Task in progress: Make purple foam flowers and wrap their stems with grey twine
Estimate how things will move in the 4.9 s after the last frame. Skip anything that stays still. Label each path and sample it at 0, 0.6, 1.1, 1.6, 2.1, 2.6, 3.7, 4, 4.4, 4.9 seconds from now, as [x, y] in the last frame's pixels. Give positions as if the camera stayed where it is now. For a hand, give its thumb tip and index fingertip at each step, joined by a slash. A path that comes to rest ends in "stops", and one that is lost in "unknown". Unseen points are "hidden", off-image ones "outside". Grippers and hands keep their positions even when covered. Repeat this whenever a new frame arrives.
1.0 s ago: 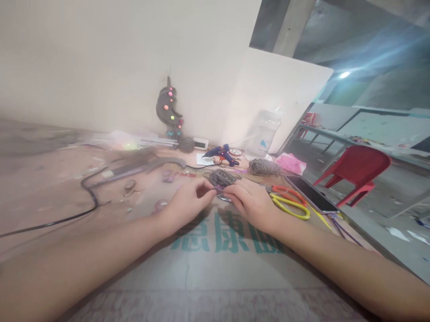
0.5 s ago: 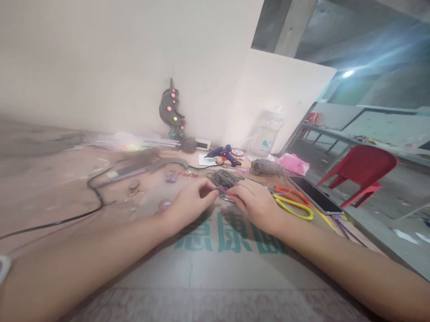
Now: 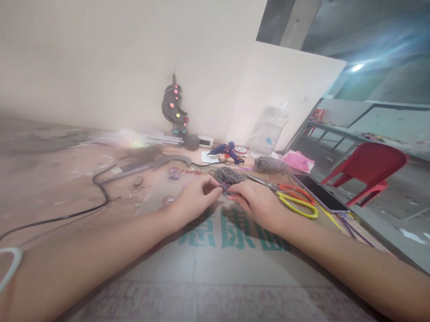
small purple flower piece: [225, 188] [225, 188] [229, 193] stops
left hand: [221, 189]/[220, 193] [222, 189]/[221, 192] [225, 195]/[226, 198] stops
right hand: [230, 197]/[229, 194] [230, 195]/[230, 196] [232, 188]/[231, 190] [229, 188]/[229, 191] [229, 191]/[227, 192] [232, 188]/[227, 189] [229, 188]/[231, 190] stops

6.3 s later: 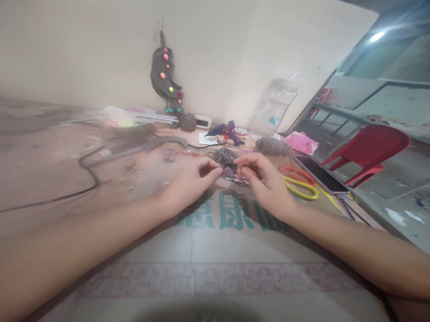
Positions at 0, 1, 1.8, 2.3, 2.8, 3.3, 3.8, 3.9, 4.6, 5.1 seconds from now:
right hand: [243, 169]/[236, 165] [244, 174]/[244, 177] [233, 172]/[231, 167] [232, 175]/[229, 177] [234, 180]/[231, 185] [295, 146]/[286, 167] [227, 179]/[228, 176] [227, 177]/[228, 178] [238, 167]/[233, 160] [231, 174]/[230, 180]

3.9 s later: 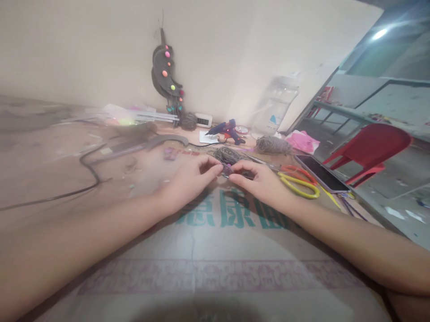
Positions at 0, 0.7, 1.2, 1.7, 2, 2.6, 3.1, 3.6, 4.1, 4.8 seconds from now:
grey twine strand: hidden hidden hidden hidden hidden hidden hidden [227, 185] [233, 175] [232, 174]
right hand: [228, 176]/[229, 177] [239, 166]/[234, 159] [232, 172]/[231, 178] [233, 170]/[227, 169] [228, 180]/[222, 166] [230, 171]/[231, 175] [228, 173]/[232, 180] [246, 160]/[238, 158] [239, 163]/[236, 172] [237, 165]/[238, 171]

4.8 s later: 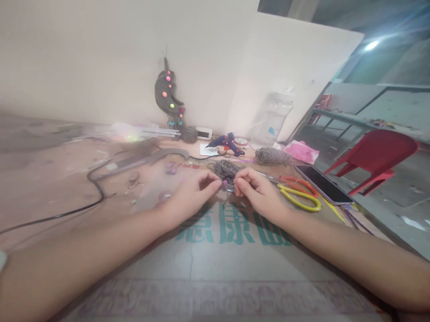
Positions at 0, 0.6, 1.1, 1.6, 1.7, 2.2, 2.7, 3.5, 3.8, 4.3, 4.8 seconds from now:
small purple flower piece: [225, 184] [225, 185] [226, 183] [227, 184] [226, 183] [225, 182] [219, 178] stops
blue hot glue gun: [225, 142] [225, 142] [225, 142] [226, 137] [229, 134] [262, 160] [258, 183] stops
grey twine strand: [230, 188] [226, 195] [226, 193] [226, 195] [225, 194] [224, 194] hidden hidden hidden hidden hidden
left hand: [223, 181]/[219, 189] [223, 183]/[220, 186] [223, 183]/[220, 188] [222, 184]/[221, 189] [222, 183]/[220, 188] [220, 182]/[217, 187] [215, 177]/[213, 182] stops
right hand: [235, 179]/[236, 185] [249, 162]/[248, 168] [241, 149]/[236, 141] [224, 145]/[229, 145] [228, 142]/[232, 146] [250, 167]/[251, 167] [247, 188]/[252, 188] [246, 190]/[248, 190] stops

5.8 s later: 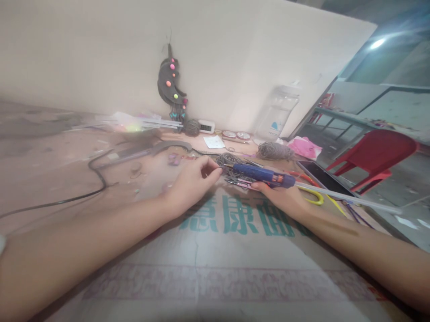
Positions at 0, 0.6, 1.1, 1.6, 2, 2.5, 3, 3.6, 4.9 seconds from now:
small purple flower piece: [224, 171] [224, 168] [223, 167] [223, 168] [224, 169] [225, 170] [224, 170] [224, 168] [231, 177]
blue hot glue gun: [263, 175] [264, 174] [263, 174] [263, 174] [264, 174] [263, 176] [263, 176] [262, 174] [228, 128]
left hand: [220, 171]/[218, 175] [220, 169]/[218, 173] [220, 169]/[218, 172] [221, 169]/[218, 172] [220, 170]/[218, 174] [221, 170]/[219, 174] [221, 170]/[218, 173] [220, 168]/[218, 173] [226, 177]/[223, 182]
right hand: [251, 181]/[255, 179] [250, 180]/[254, 179] [250, 180]/[252, 178] [249, 180]/[254, 179] [250, 181]/[255, 178] [250, 182]/[253, 178] [250, 181]/[254, 177] [249, 180]/[253, 179] [229, 135]/[229, 135]

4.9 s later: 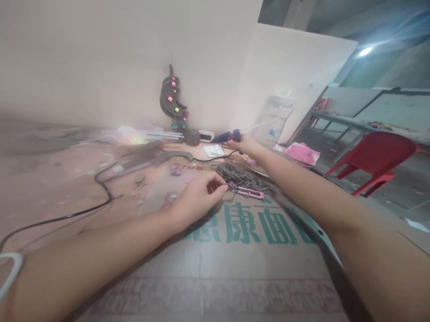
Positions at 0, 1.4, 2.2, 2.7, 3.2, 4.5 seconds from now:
small purple flower piece: [232, 186] [229, 179] [235, 200] [229, 196] hidden hidden
grey twine strand: [230, 197] [232, 186] [244, 190] [238, 185] hidden hidden
pink utility knife: [249, 192] [249, 192] [249, 192] [249, 192] [249, 192] [241, 162]
left hand: [227, 186]/[225, 190] [223, 179]/[221, 181] [223, 196]/[230, 186] [242, 209]/[239, 201] [230, 189]/[229, 194] unknown
right hand: [228, 143]/[228, 143] [238, 189]/[235, 182] [250, 188]/[249, 194] [241, 178]/[241, 182] [250, 172]/[246, 177] [233, 173]/[233, 163]

